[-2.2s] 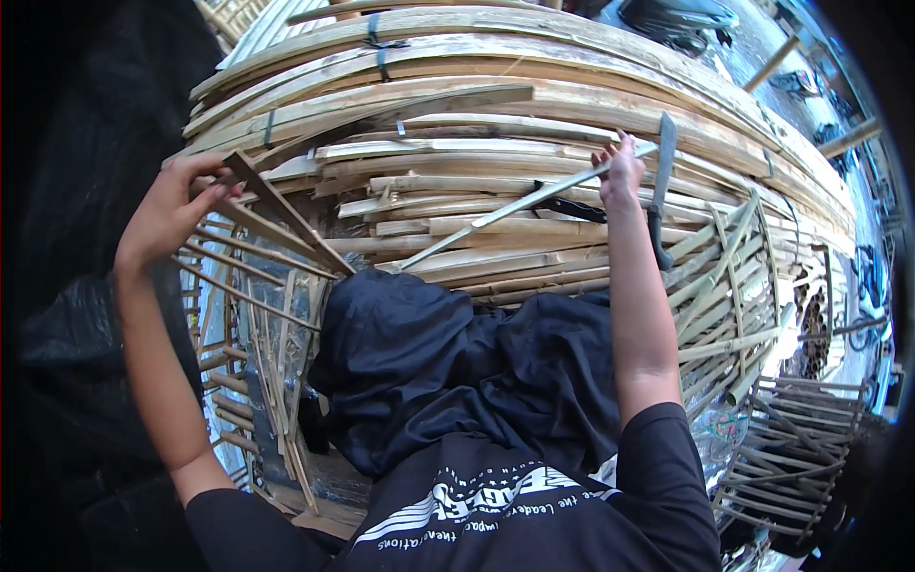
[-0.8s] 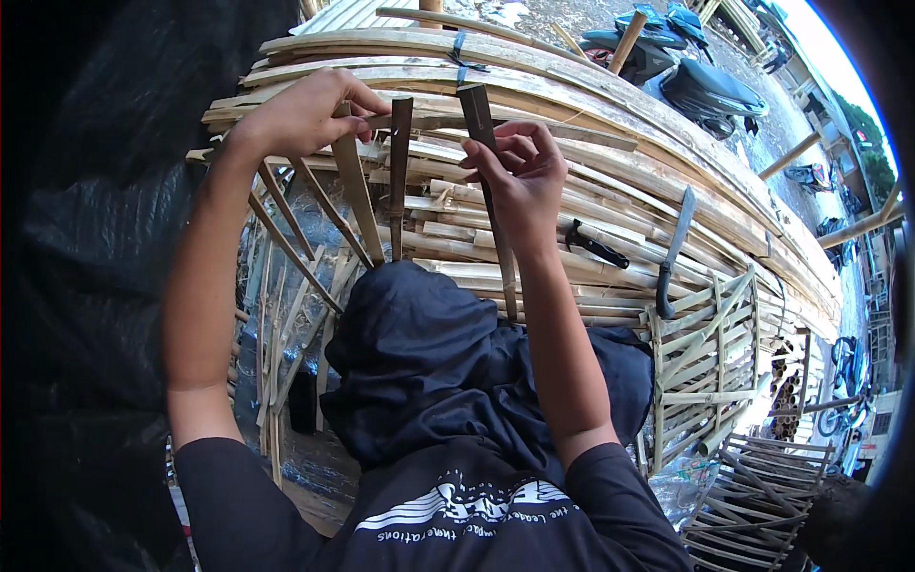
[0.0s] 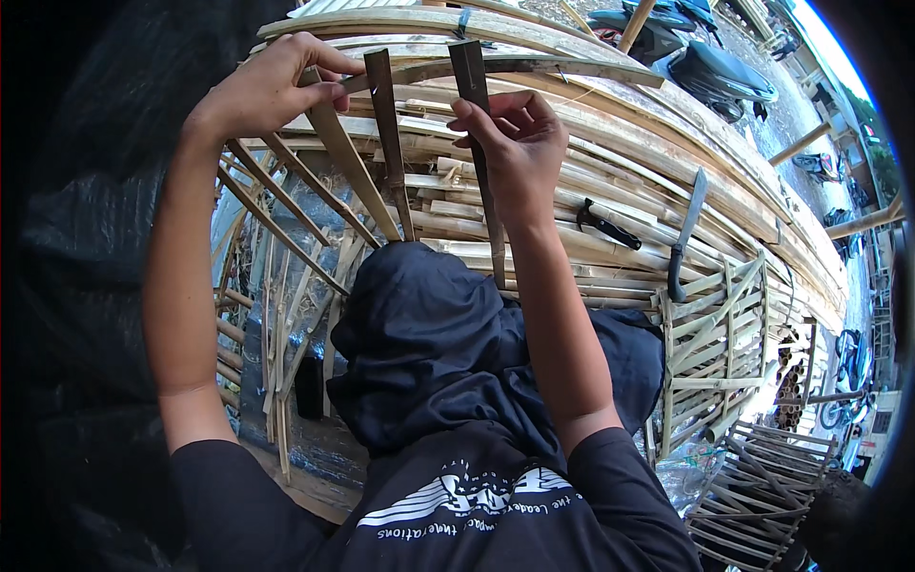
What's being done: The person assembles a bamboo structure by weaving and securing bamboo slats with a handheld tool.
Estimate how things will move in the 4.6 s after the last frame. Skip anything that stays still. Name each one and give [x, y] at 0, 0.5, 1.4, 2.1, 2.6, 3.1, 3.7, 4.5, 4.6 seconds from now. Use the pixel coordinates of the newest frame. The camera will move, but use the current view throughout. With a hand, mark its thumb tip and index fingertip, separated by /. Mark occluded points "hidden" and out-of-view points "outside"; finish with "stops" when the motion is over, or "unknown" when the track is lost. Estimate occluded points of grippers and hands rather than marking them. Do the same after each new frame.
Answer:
bamboo frame of slats nailed to a crosspiece: [355, 169] [351, 171] [346, 178] [336, 184] [333, 187] [334, 188] [333, 180] [378, 175] [371, 171]
dark green bamboo slat: [486, 172] [478, 169] [472, 169] [457, 164] [455, 168] [459, 166] [453, 161] [435, 132] [434, 143]
left hand: [336, 87]/[343, 66] [330, 84]/[344, 63] [320, 93]/[328, 71] [293, 99]/[303, 78] [291, 103]/[298, 82] [291, 108]/[297, 86] [324, 112]/[351, 43] [447, 137]/[508, 40] [480, 112]/[513, 54]
right hand: [460, 105]/[480, 108] [451, 99]/[475, 104] [439, 105]/[469, 57] [415, 94]/[449, 58] [415, 87]/[448, 46] [419, 101]/[441, 67] [420, 88]/[441, 69] [418, 105]/[445, 72] [418, 107]/[443, 73]

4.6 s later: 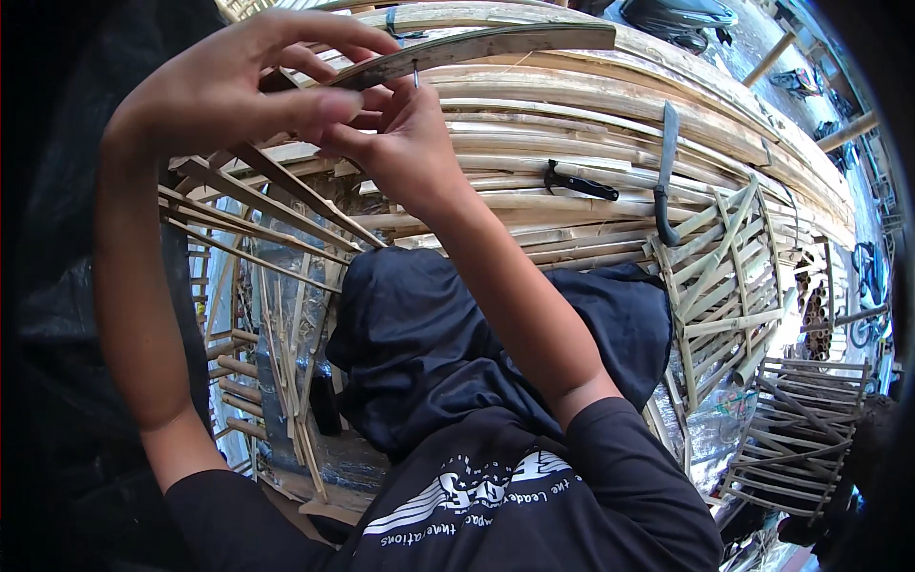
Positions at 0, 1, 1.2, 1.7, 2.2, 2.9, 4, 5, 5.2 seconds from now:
bamboo frame of slats nailed to a crosspiece: [269, 204] [305, 205] [331, 183] [340, 172] [300, 198] [294, 221] [327, 207] [387, 196] [394, 194]
dark green bamboo slat: [336, 154] [399, 190] [408, 186] [410, 181] [401, 181] [415, 190] [427, 190] [470, 184] [478, 186]
brown bamboo slat: hidden hidden hidden [517, 121] [503, 90] [626, 96] [615, 121] [534, 156] [542, 151]
left hand: [341, 116]/[380, 43] [331, 106]/[342, 115] [327, 118]/[344, 110] [316, 97]/[332, 106] [343, 87]/[359, 87] [387, 76]/[394, 74] [347, 82]/[362, 59] [442, 60]/[444, 64] [442, 68]/[451, 71]
right hand: [306, 129]/[328, 85] [580, 151]/[587, 149] [579, 139]/[599, 134] [586, 126]/[604, 131] [602, 78]/[601, 81] [761, 83]/[752, 74] [699, 221]/[685, 211] [664, 223]/[651, 211] [662, 227]/[648, 215]

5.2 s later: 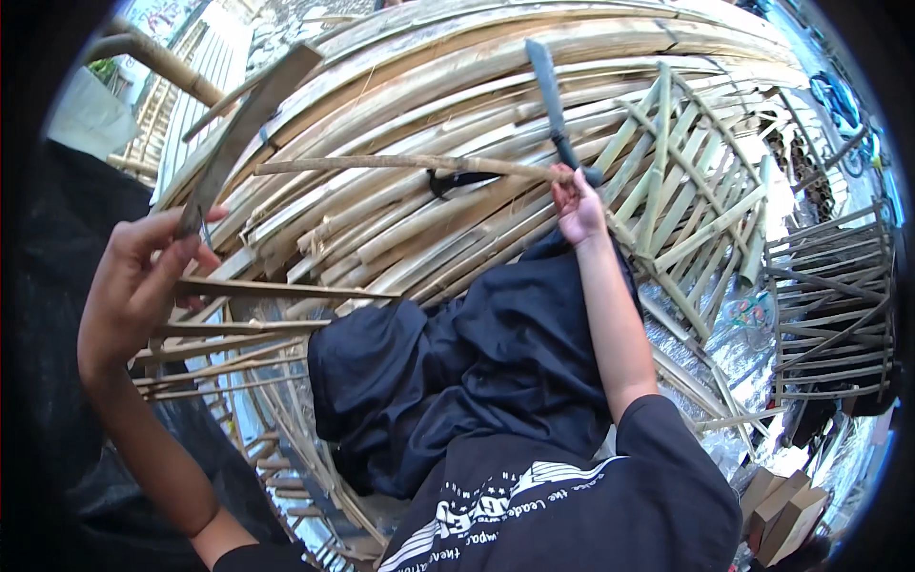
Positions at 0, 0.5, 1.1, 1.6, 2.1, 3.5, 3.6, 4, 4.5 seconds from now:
bamboo frame of slats nailed to a crosspiece: [222, 345] [208, 360] [200, 381] [199, 375] [198, 377] [195, 356] [191, 362] [188, 357] [185, 368]
dark green bamboo slat: [286, 290] [279, 300] [262, 313] [251, 304] [249, 311] [247, 291] [242, 300] [236, 298] [236, 309]
brown bamboo slat: [422, 162] [500, 118] [598, 246] [327, 255] [310, 276] [325, 294] [327, 294] [310, 281] [279, 257]
left hand: [191, 235]/[215, 213] [197, 230]/[223, 209] [220, 226]/[235, 211] [217, 205]/[234, 199] [210, 218]/[228, 205] [188, 197]/[206, 184] [188, 215]/[209, 188] [184, 216]/[209, 184] [194, 233]/[215, 206]
right hand: [580, 169]/[560, 164] [695, 166]/[677, 149] [793, 97]/[739, 12] [298, 144]/[268, 114] [278, 225]/[270, 213] [215, 207]/[215, 199] [213, 199]/[216, 197] [219, 195]/[219, 190] [249, 241]/[249, 223]

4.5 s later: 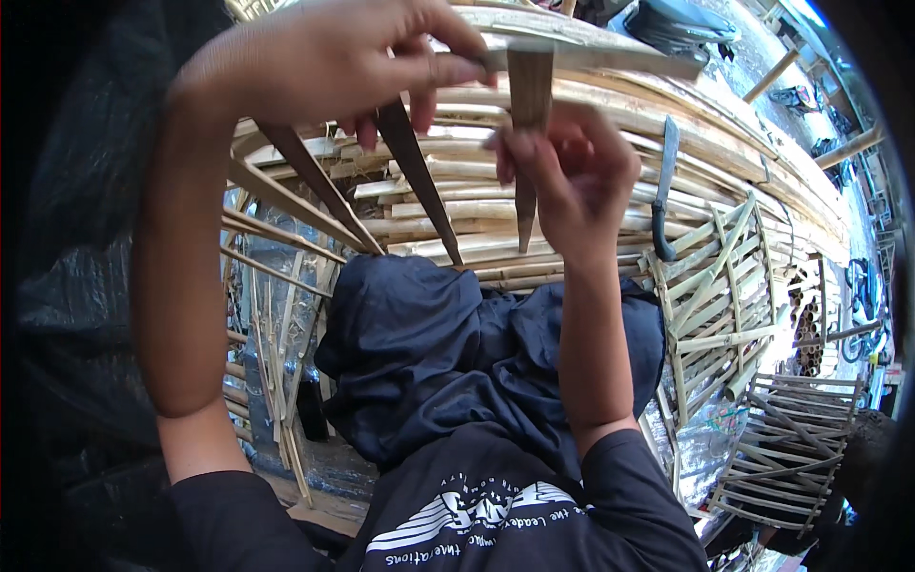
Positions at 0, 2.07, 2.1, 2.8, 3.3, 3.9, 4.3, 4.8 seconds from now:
bamboo frame of slats nailed to a crosspiece: [290, 204] [323, 306] [323, 304] [316, 263] [326, 247] [342, 214] [354, 224] [356, 235]
dark green bamboo slat: [422, 179] hidden hidden hidden hidden [433, 218] [469, 264] [471, 266]
brown bamboo slat: [526, 164] [535, 365] [534, 363] [535, 326] [550, 306] [548, 242] [559, 218] [568, 210]
left hand: [464, 73]/[473, 71] [422, 326]/[477, 281] [422, 322]/[478, 278] [438, 274]/[481, 242] [461, 251]/[507, 219] [467, 284]/[510, 165] [509, 262]/[505, 155] [529, 245]/[507, 147]
right hand: [510, 130]/[510, 113] [507, 402]/[567, 270] [506, 400]/[572, 268] [516, 345]/[585, 235] [521, 320]/[604, 214] [520, 253]/[608, 171] [529, 238]/[627, 149] [537, 223]/[637, 129]

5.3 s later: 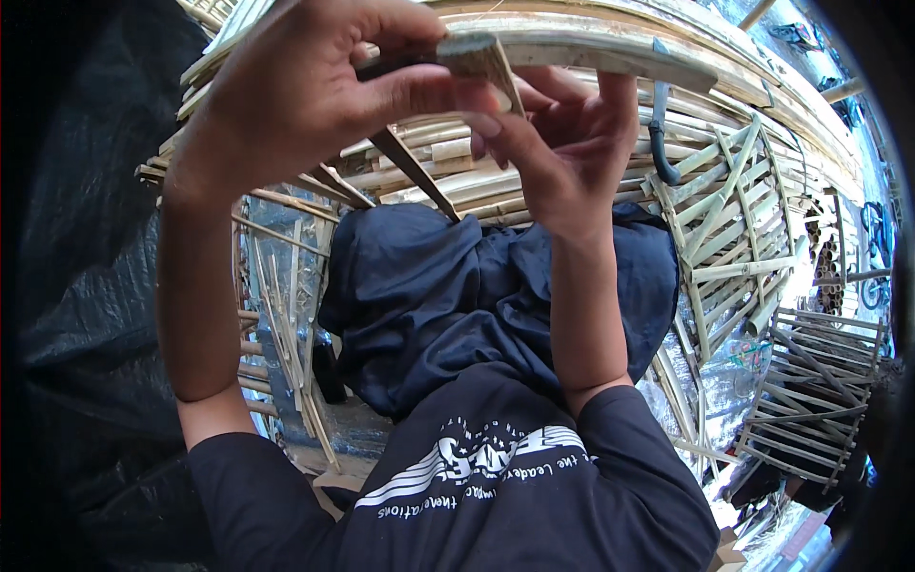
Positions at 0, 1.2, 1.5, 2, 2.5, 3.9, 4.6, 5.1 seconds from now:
bamboo frame of slats nailed to a crosspiece: [293, 169] [275, 191] [263, 206] [250, 225] [218, 233] [247, 269] [243, 192] [300, 133]
dark green bamboo slat: [407, 163] [392, 179] [345, 167] [332, 175] hidden hidden hidden [405, 112]
brown bamboo slat: [500, 83] [528, 148] [469, 102] [459, 99] [498, 187] [525, 249] [496, 141] [500, 105]
left hand: [445, 111]/[427, 44] [417, 98]/[459, 75] [345, 78]/[357, 78] [351, 75]/[334, 98] [366, 141]/[392, 93] [423, 290]/[425, 185] [485, 188]/[431, 82] outside/[484, 8]
right hand: [474, 119]/[569, 17] [488, 172]/[535, 89] [437, 121]/[482, 27] [418, 119]/[481, 17] [475, 193]/[561, 37] [524, 285]/[554, 152] [468, 189]/[531, 54] [471, 28]/outside

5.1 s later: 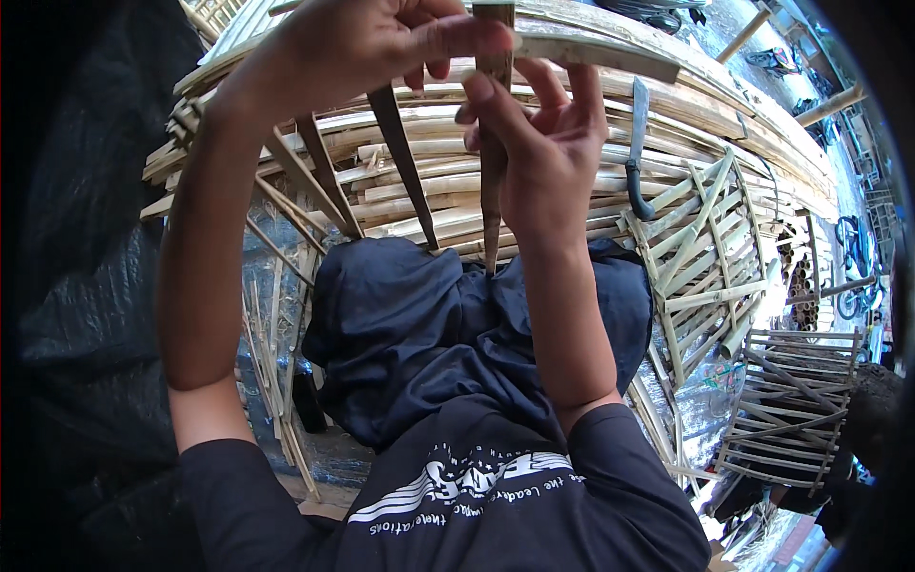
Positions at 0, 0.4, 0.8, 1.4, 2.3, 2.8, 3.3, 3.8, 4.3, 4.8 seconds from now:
bamboo frame of slats nailed to a crosspiece: [303, 174] [341, 112] [386, 105] [403, 104] [393, 131] [394, 136] [368, 141] [370, 148] [376, 154] [378, 153]
dark green bamboo slat: [403, 160] [433, 113] [460, 96] [471, 110] [458, 135] [435, 136] [397, 144] [409, 158] [415, 163] [415, 164]
brown bamboo slat: [492, 157] [502, 114] [514, 99] [516, 128] [511, 152] [481, 160] [447, 165] [440, 175] stops
left hand: [501, 46]/[481, 60] outside/[491, 6] outside/[510, 18] [532, 72]/[524, 69] [431, 222]/[434, 186] [393, 202]/[397, 179] [359, 206]/[356, 183] [471, 156]/[476, 126] [463, 160]/[482, 127] [464, 160]/[484, 127]
right hand: [472, 84]/[526, 47] outside [517, 6]/[540, 17] [530, 41]/[542, 52] [550, 46]/[569, 57] [562, 73]/[582, 92] [512, 99]/[524, 113] [497, 107]/[499, 111] [538, 135]/[548, 124] [545, 175]/[549, 155]

